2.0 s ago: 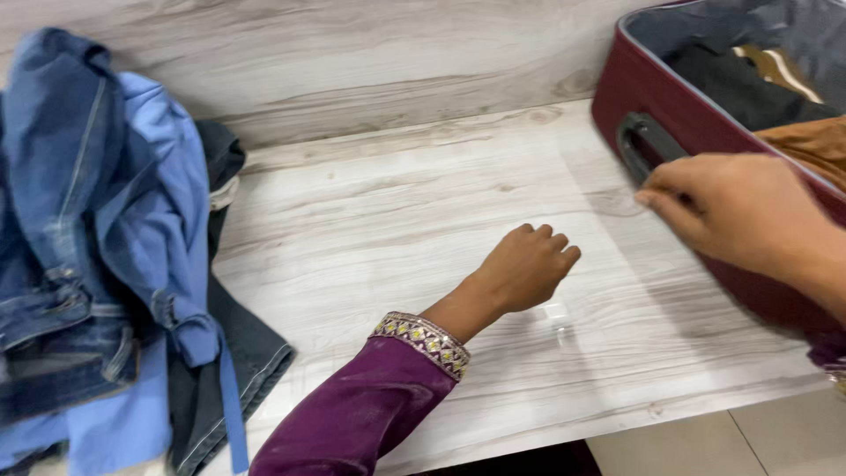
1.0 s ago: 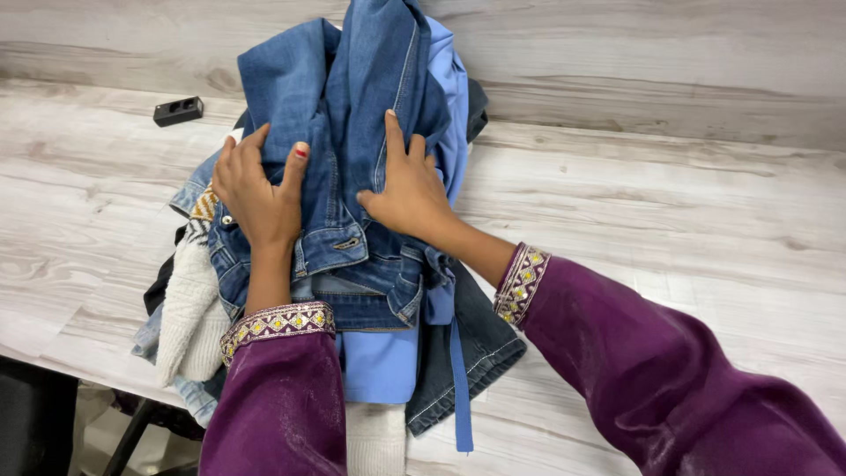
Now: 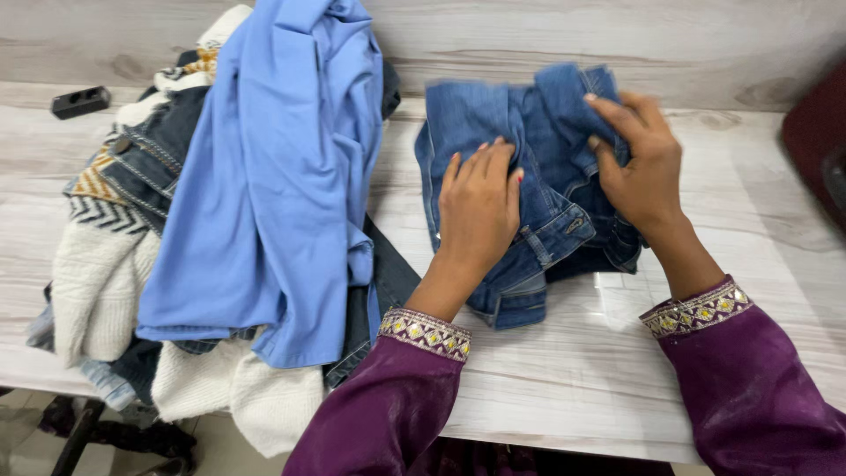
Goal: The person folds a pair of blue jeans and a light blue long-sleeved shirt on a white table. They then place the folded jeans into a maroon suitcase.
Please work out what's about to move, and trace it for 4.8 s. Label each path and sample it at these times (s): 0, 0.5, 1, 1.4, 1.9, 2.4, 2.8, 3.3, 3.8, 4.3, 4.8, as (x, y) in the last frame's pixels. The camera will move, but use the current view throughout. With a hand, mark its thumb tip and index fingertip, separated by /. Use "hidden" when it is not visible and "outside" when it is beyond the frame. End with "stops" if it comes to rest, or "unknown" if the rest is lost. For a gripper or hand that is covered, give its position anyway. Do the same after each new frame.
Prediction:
blue jeans: (545, 185) (560, 199) (557, 196) (607, 256) (587, 255) (617, 321) (602, 319) (620, 306) (592, 216) (581, 226) (575, 246)
left hand: (521, 174)/(510, 147) (508, 225)/(498, 198) (516, 253)/(504, 241) (715, 390)/(703, 362) (539, 237)/(503, 208) (567, 439)/(524, 400) (529, 222)/(493, 213) (510, 227)/(498, 212) (500, 86)/(469, 50) (539, 205)/(536, 186) (459, 297)/(472, 272)
right hand: (598, 147)/(595, 100) (555, 277)/(569, 224) (593, 300)/(566, 281) (720, 236)/(709, 230) (626, 229)/(637, 188) (640, 249)/(633, 227) (669, 212)/(696, 206) (748, 199)/(771, 195) (767, 120)/(788, 96) (648, 229)/(653, 199) (595, 358)/(585, 306)

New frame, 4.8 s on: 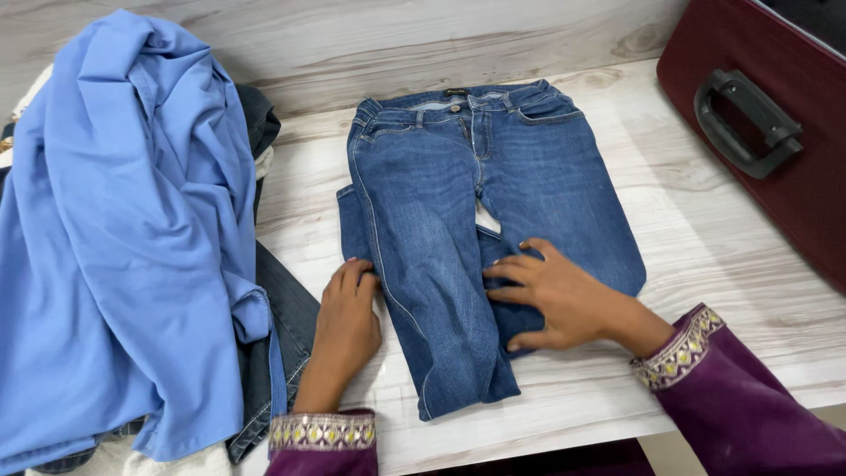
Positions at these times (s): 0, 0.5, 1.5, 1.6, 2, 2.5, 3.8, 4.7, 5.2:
blue jeans: (469, 231) (464, 235) (464, 256) (462, 248) (478, 256) (474, 276) (456, 275) (491, 258) (459, 266)
left hand: (368, 310)/(375, 281) (449, 421)/(430, 326) (371, 315)/(370, 303) (424, 266)/(408, 258) (475, 244)/(468, 208) (450, 269)/(466, 273) (483, 240)/(465, 198) (502, 209)/(480, 174) (359, 163)/(384, 155)
right hand: (507, 340)/(490, 290) (516, 331)/(482, 297) (519, 303)/(500, 282) (512, 231)/(501, 217) (503, 242)/(498, 192) (502, 243)/(498, 194) (497, 210)/(496, 177) (604, 136)/(598, 136) (390, 185)/(378, 169)

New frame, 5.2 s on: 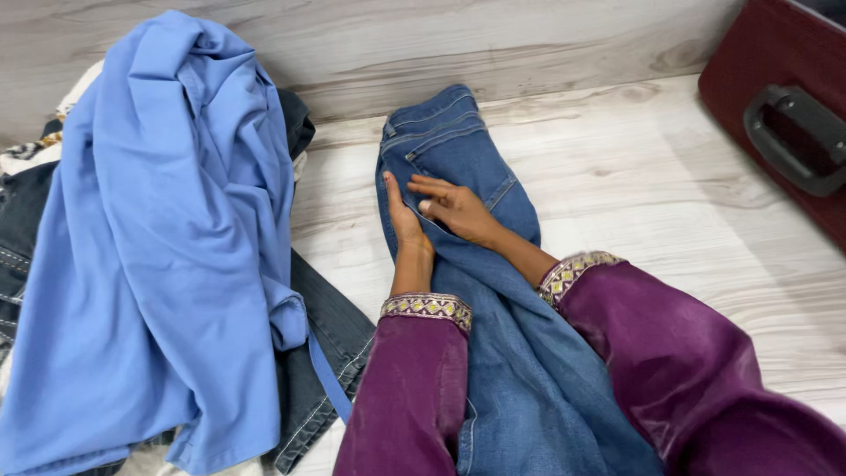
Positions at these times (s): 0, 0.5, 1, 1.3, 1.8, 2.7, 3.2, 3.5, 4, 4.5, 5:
blue jeans: (486, 284) (481, 282) (483, 284) (483, 284) (482, 288) (489, 258) (490, 172) (486, 170) (504, 200) (519, 193) (508, 203)
left hand: (392, 175)/(416, 168) (395, 190)/(384, 171) (447, 209)/(434, 188) (457, 245)/(441, 216) (420, 225)/(424, 217) (446, 183)/(422, 171) (457, 245)/(434, 238) (461, 231)/(426, 195) (406, 199)/(378, 180) (480, 205)/(449, 177) (434, 224)/(432, 198)
right hand: (425, 199)/(412, 183) (441, 228)/(441, 187) (446, 219)/(443, 180) (484, 206)/(476, 186) (508, 259)/(501, 243) (458, 349)/(456, 260) (534, 176)/(500, 168) (515, 187)/(518, 141) (610, 235)/(611, 222) (606, 202)/(621, 210) (587, 217)/(602, 236)

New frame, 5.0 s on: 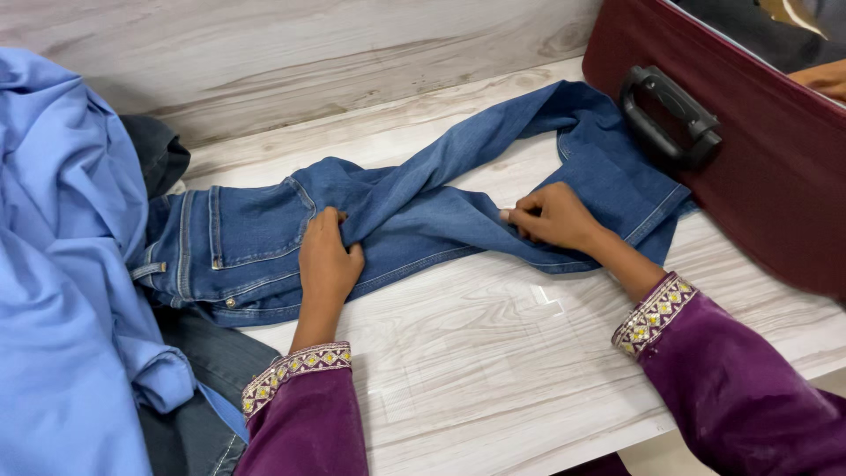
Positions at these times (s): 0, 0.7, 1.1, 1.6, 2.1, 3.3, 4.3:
blue jeans: (423, 212) (415, 220) (419, 230) (424, 229) (424, 196) (420, 201) (427, 198)
left hand: (351, 245)/(343, 219) (369, 244)/(370, 206) (359, 247)/(361, 206) (358, 243)/(352, 199) (345, 243)/(348, 192) (357, 243)/(361, 205) (360, 248)/(362, 206)
right hand: (504, 213)/(521, 230) (499, 141)/(482, 127) (535, 268)/(529, 248) (557, 229)/(552, 209) (580, 107)/(563, 64) (484, 223)/(496, 208) (553, 184)/(533, 168)

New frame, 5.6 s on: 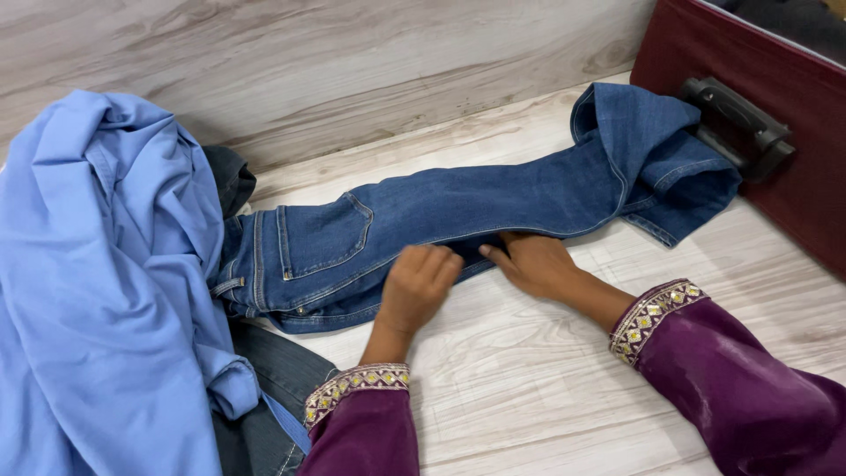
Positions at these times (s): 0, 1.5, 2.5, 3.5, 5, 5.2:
blue jeans: (469, 205) (464, 214) (463, 225) (467, 225) (435, 241) (411, 253)
left hand: (454, 266)/(457, 260) (341, 255)/(331, 239) (305, 290)/(287, 280) (320, 323)/(271, 337) (264, 284)/(275, 252) (236, 298)/(236, 262)
right hand: (483, 249)/(500, 237) (567, 201)/(588, 167) (605, 174)/(640, 148) (522, 232)/(523, 191) (572, 183)/(611, 139) (598, 180)/(616, 161)

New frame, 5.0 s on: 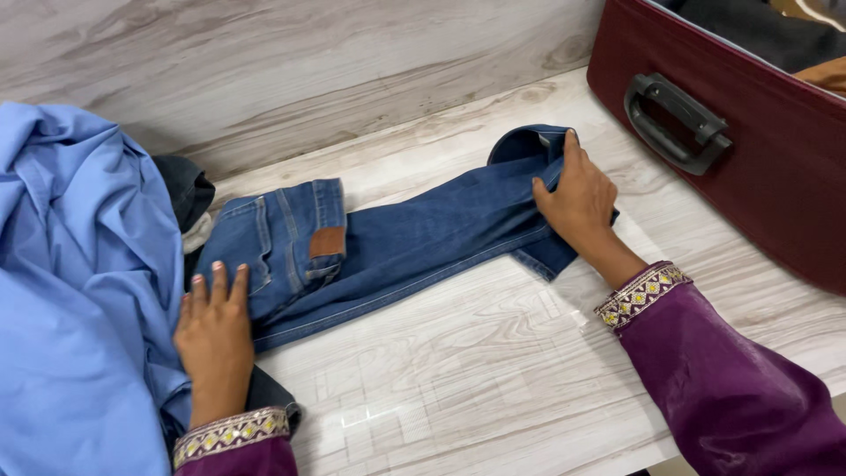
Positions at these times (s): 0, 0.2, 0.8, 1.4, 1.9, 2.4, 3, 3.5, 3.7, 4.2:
blue jeans: (403, 249) (380, 262) (392, 258) (394, 257) (401, 251) (407, 247) (408, 252) (406, 251) (396, 255) (412, 249)
left hand: (229, 303)/(239, 269) (200, 320)/(198, 282) (408, 317)/(381, 247) (340, 267)/(309, 238) (404, 304)/(407, 284) (347, 283)/(351, 272) (347, 249)/(349, 246) (371, 242)/(353, 224) (298, 265)/(283, 246) (412, 311)/(400, 259)
right hand: (536, 184)/(571, 139) (562, 180)/(578, 160) (572, 237)/(568, 173) (629, 193)/(619, 173) (533, 201)/(557, 178) (608, 146)/(626, 117) (644, 192)/(658, 174) (630, 153)/(639, 154) (633, 165)/(641, 167) (637, 97)/(625, 86)

